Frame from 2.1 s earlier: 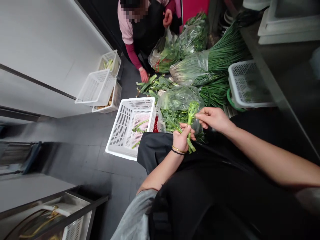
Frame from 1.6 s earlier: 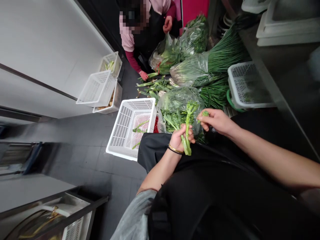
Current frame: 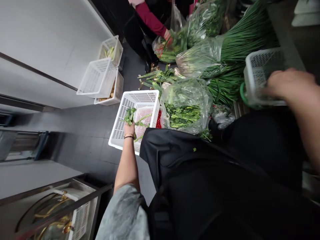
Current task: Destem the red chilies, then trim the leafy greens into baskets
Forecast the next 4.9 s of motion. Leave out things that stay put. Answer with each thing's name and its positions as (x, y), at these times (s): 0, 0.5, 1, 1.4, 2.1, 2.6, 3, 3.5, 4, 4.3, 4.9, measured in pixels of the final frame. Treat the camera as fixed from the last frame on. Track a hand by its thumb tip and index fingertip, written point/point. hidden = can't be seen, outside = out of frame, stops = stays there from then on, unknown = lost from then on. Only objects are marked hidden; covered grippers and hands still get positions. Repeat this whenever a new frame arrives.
leafy broccolini stalk: (130, 120) (189, 121) (197, 123) (195, 126) (190, 126) (148, 116) hidden hidden hidden hidden hidden
broccolini stalk: hidden hidden hidden hidden hidden hidden hidden (181, 114) (184, 121) (190, 124) (195, 124)
slender broccolini stalk: hidden hidden hidden hidden hidden hidden hidden (180, 113) (181, 120) (186, 121) (187, 122)
thick broccolini stalk: hidden hidden hidden hidden hidden hidden hidden (178, 114) (178, 118) (181, 121) (182, 122)
left hand: (135, 120)/(133, 121) (196, 120)/(198, 125) (199, 124)/(196, 125) (199, 126)/(192, 125) (193, 124)/(188, 120) (150, 117)/(147, 116) (174, 123)/(173, 118) (177, 118)/(176, 115) (191, 131)/(195, 124) (197, 133)/(202, 127) (202, 132)/(193, 126)
right hand: (242, 86)/(266, 81) (190, 117)/(195, 121) (196, 120)/(203, 127) (196, 122)/(205, 129) (210, 132)/(212, 127) (203, 126)/(208, 128) (189, 124)/(188, 113) (194, 111)/(192, 110) (193, 104)/(185, 90) (193, 117)/(199, 119) (193, 121)/(202, 127)

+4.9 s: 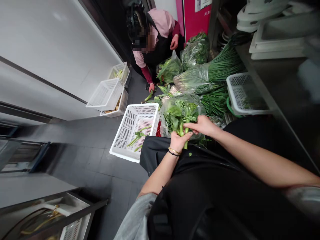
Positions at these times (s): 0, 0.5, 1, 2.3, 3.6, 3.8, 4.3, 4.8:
broccolini stalk: (186, 127) (182, 123) (180, 124) (192, 126) (185, 133) (184, 129) (183, 128) (139, 128)
slender broccolini stalk: (180, 125) (173, 123) (171, 123) (181, 123) (175, 125) (175, 125) (178, 125) (131, 123)
thick broccolini stalk: (176, 125) (170, 124) (164, 125) (173, 124) (169, 125) (169, 124) (171, 124) (129, 122)
left hand: (192, 132)/(186, 129) (188, 130)/(183, 127) (183, 131)/(179, 127) (191, 133)/(189, 131) (186, 131)/(182, 132) (189, 131)/(183, 130) (189, 131)/(185, 129) (139, 130)/(135, 130)
right hand: (185, 124)/(193, 130) (189, 127)/(186, 125) (202, 145)/(204, 141) (192, 126)/(196, 129) (187, 132)/(191, 135) (188, 125)/(195, 129) (193, 126)/(198, 129) (239, 98)/(251, 97)

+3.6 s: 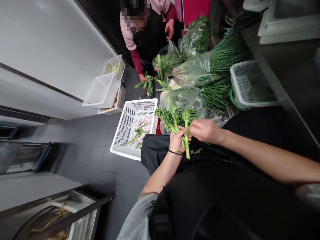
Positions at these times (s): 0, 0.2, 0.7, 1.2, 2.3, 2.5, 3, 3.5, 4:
broccolini stalk: (186, 133) (186, 129) (184, 129) (135, 131) stops
slender broccolini stalk: (175, 123) (175, 123) (178, 123) (129, 122) (177, 124) (181, 126) (184, 128) (182, 131) (181, 133)
thick broccolini stalk: (169, 123) (169, 122) (170, 122) (127, 121) (163, 121) (166, 124) stops
left hand: (187, 129)/(183, 130) (190, 129)/(184, 128) (190, 129)/(186, 127) (137, 129)/(133, 129) (179, 126)/(183, 123) (179, 128)/(185, 127) (183, 128)/(187, 129) (182, 124)/(186, 127) (181, 125)/(183, 128)
right hand: (188, 130)/(193, 133) (189, 123)/(196, 127) (195, 124)/(200, 127) (243, 90)/(256, 89) (187, 131)/(191, 133) (187, 118)/(188, 119) (185, 118)/(188, 120) (196, 133)/(204, 137) (182, 132)/(187, 134)

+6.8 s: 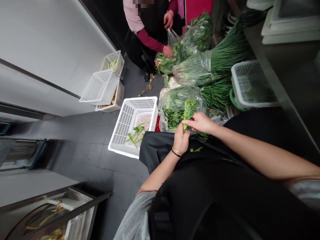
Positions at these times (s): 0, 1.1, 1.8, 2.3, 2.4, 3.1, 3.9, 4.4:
thick broccolini stalk: (187, 119) (183, 125) (184, 130) (179, 129) (181, 131) (188, 135) (182, 123) (181, 121)
left hand: (189, 129)/(186, 124) (182, 127)/(186, 131) (182, 124)/(186, 130) (179, 126)/(182, 131) (181, 128)/(184, 134) (189, 128)/(185, 129) (180, 116)/(178, 120) (184, 115)/(185, 116)
right hand: (182, 122)/(191, 127) (192, 122)/(194, 128) (191, 132)/(199, 136) (206, 140)/(209, 140) (203, 134)/(204, 131) (187, 125)/(196, 128) (199, 105)/(201, 107) (184, 113)/(188, 116)

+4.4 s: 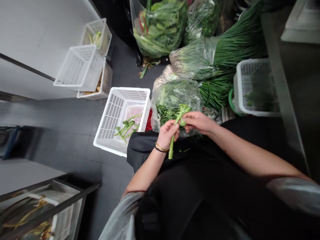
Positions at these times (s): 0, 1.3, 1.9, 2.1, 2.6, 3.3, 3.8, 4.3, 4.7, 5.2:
thick broccolini stalk: (175, 128) (128, 128) (128, 128) (128, 128) (128, 128) (128, 128) hidden hidden hidden hidden
long broccolini stalk: hidden hidden hidden (172, 116) (174, 110) (174, 115) (175, 133) (169, 140) (170, 137) (158, 126)
broccolini stalk with large leaf: hidden hidden hidden (171, 120) (172, 119) (171, 120) (170, 127) (160, 136) (162, 136) (144, 127)
left hand: (180, 125)/(180, 124) (147, 124)/(146, 120) (176, 150)/(174, 151) (176, 143)/(176, 142) (170, 142)/(170, 142) (167, 133)/(169, 135) (179, 135)/(180, 131) (163, 128)/(168, 133) (174, 142)/(174, 131) (166, 130)/(163, 125)

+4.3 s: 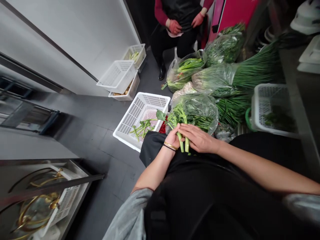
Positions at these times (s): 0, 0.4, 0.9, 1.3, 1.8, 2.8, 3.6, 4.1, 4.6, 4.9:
long broccolini stalk: (185, 132) (187, 127) (177, 120) (190, 126) (185, 120) (190, 129) (189, 137) (191, 138) (145, 123) (145, 123)
broccolini stalk with large leaf: (177, 129) (180, 127) (166, 118) (176, 123) (172, 124) (173, 124) (171, 124) (175, 119) (139, 106) (175, 123)
left hand: (181, 123)/(184, 128) (190, 131)/(190, 125) (184, 123)/(181, 120) (194, 131)/(189, 123) (184, 122)/(184, 119) (191, 127)/(188, 119) (191, 123)/(188, 118) (193, 124)/(191, 121) (142, 114)/(143, 114) (178, 128)/(181, 126)
right hand: (189, 140)/(178, 131) (195, 129)/(190, 114) (197, 153)/(202, 156) (188, 120)/(191, 127) (207, 149)/(205, 143) (195, 130)/(196, 133) (191, 139)/(194, 143) (190, 134)/(194, 138) (252, 105)/(270, 112) (187, 121)/(188, 118)

